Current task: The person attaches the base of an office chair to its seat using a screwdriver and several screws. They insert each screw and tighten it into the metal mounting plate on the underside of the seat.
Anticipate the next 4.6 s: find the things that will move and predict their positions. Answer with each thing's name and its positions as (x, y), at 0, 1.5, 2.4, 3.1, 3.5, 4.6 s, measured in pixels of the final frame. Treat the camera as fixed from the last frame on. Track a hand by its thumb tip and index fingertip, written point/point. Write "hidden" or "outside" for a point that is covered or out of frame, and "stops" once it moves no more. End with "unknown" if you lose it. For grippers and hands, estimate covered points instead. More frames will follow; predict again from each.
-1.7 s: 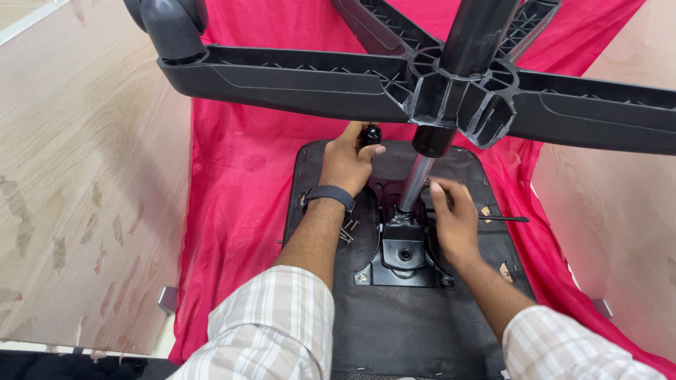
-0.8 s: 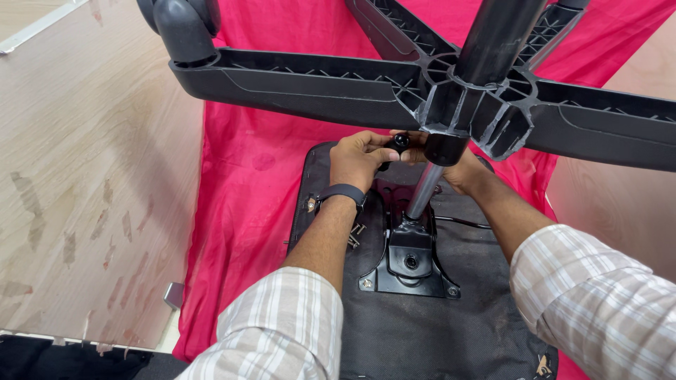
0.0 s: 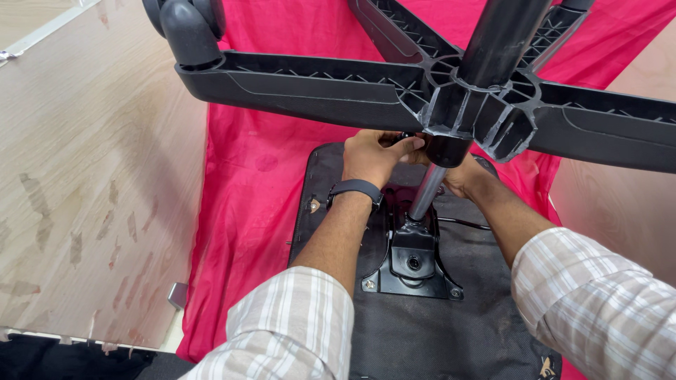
black-handled screwdriver: (392, 141) (408, 144) (501, 214) (493, 247) (492, 245) (497, 243)
left hand: (424, 142)/(405, 133) (407, 145)/(390, 143) (390, 218)/(387, 203) (453, 284)/(456, 279) (449, 278)/(454, 277) (461, 278)/(472, 274)
right hand: (407, 157)/(402, 142) (401, 162)/(397, 143) (559, 195)/(533, 204) (534, 227)/(516, 234) (531, 228)/(515, 236) (534, 234)/(524, 244)

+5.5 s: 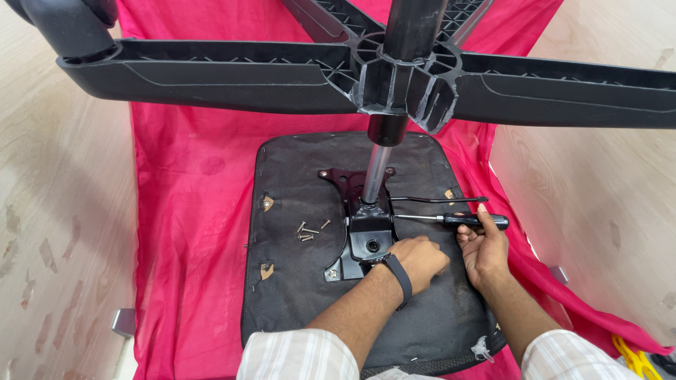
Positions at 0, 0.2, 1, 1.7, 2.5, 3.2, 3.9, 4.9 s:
left hand: (431, 274)/(437, 275) (427, 275)/(432, 271) (407, 266)/(415, 260) (412, 265)/(415, 252) (416, 258)/(420, 253) (429, 264)/(414, 257) (421, 267)/(415, 258) (424, 262)/(418, 256)
right hand: (484, 207)/(476, 216) (481, 207)/(476, 216) (494, 200)/(482, 212) (491, 202)/(479, 212) (485, 201)/(476, 210) (494, 200)/(484, 216) (489, 202)/(482, 214) (483, 181)/(487, 192)

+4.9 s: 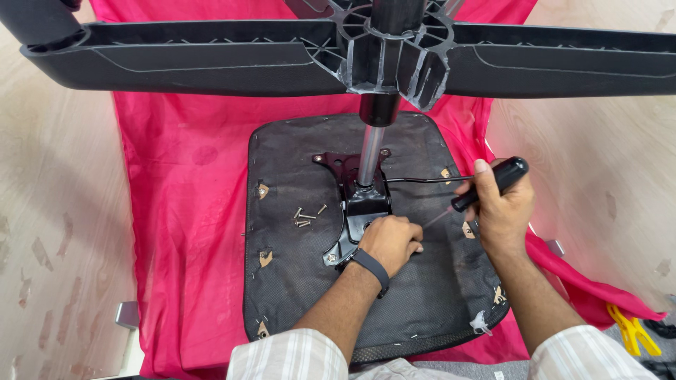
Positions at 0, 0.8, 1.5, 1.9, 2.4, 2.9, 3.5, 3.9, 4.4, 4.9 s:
black-handled screwdriver: (463, 202) (455, 213) (450, 212) (447, 216) (445, 209) (447, 208) (428, 212) (425, 212) (433, 213) (425, 208)
left hand: (422, 247)/(416, 242) (421, 255)/(412, 248) (415, 255)/(411, 242) (416, 256)/(409, 247) (414, 255)/(408, 247) (415, 257)/(408, 250) (421, 254)/(407, 247) (420, 256)/(409, 248) (430, 234)/(419, 226) (442, 229)/(423, 211)
right hand: (480, 164)/(485, 174) (459, 170)/(464, 178) (458, 172)/(464, 180) (448, 178)/(456, 186) (444, 171)/(454, 177) (449, 170)/(458, 180) (421, 184)/(435, 165) (422, 181)/(439, 165) (448, 166)/(441, 156) (418, 176)/(443, 159)

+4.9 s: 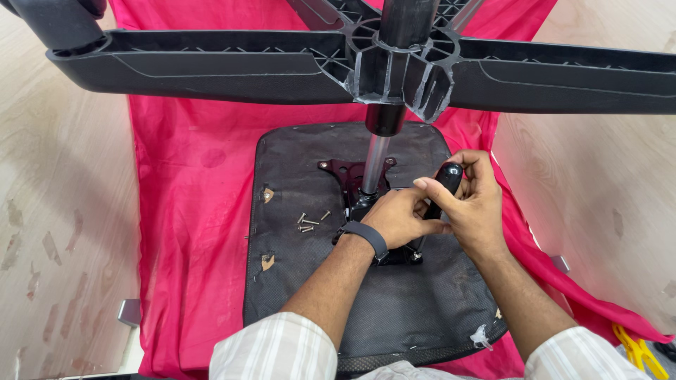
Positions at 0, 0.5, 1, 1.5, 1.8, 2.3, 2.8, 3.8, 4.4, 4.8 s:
left hand: (448, 235)/(430, 217) (422, 225)/(426, 209) (432, 222)/(423, 201) (426, 216)/(430, 207) (442, 224)/(431, 207) (446, 234)/(440, 214) (442, 231)/(441, 213) (442, 231)/(436, 209) (436, 235)/(428, 210) (438, 235)/(431, 221)
right hand: (425, 183)/(450, 166) (437, 187)/(438, 151) (429, 181)/(434, 158) (436, 185)/(432, 155) (434, 194)/(444, 158) (442, 197)/(447, 164) (450, 195)/(439, 164) (438, 194)/(448, 160) (438, 195)/(449, 166) (455, 192)/(439, 175)

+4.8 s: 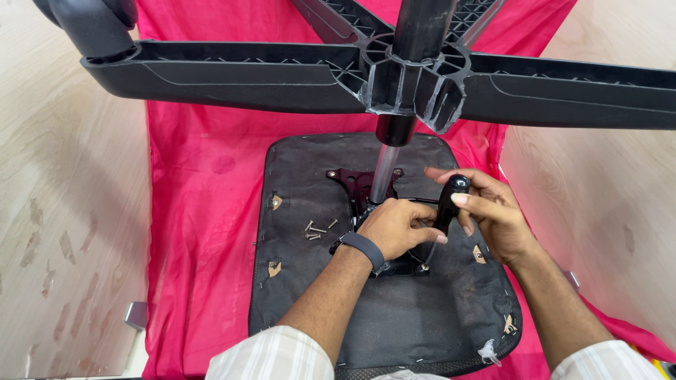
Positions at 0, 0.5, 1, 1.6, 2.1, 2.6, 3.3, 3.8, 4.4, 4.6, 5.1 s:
left hand: (445, 240)/(438, 227) (455, 245)/(445, 229) (443, 246)/(440, 219) (438, 230)/(443, 220) (444, 233)/(442, 220) (450, 238)/(441, 219) (439, 235)/(442, 217) (447, 238)/(435, 216) (450, 238)/(437, 212) (449, 231)/(443, 216) (445, 235)/(434, 212)
right hand: (463, 198)/(446, 181) (445, 201)/(452, 185) (450, 208)/(447, 186) (447, 200)/(441, 177) (453, 203)/(440, 175) (448, 196)/(448, 176) (447, 216)/(440, 171) (438, 216)/(434, 180) (440, 212)/(439, 178) (436, 204)/(440, 176) (431, 206)/(430, 168)

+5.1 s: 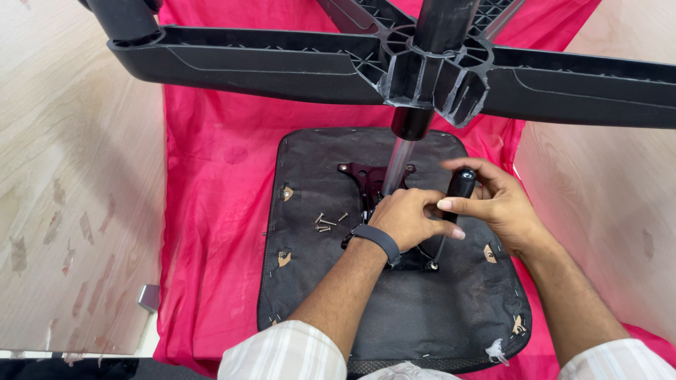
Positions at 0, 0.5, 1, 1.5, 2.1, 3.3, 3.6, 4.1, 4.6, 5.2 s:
left hand: (459, 234)/(448, 211) (455, 233)/(449, 208) (450, 230)/(453, 207) (448, 229)/(451, 206) (448, 231)/(448, 217) (459, 230)/(438, 216) (449, 224)/(435, 215) (457, 233)/(441, 219) stops
right hand: (445, 205)/(446, 166) (449, 199)/(456, 165) (459, 205)/(453, 174) (461, 202)/(448, 176) (467, 196)/(449, 166) (436, 198)/(442, 172) (448, 188)/(436, 162) (437, 191)/(441, 168) (434, 194)/(449, 171) (448, 202)/(451, 173)

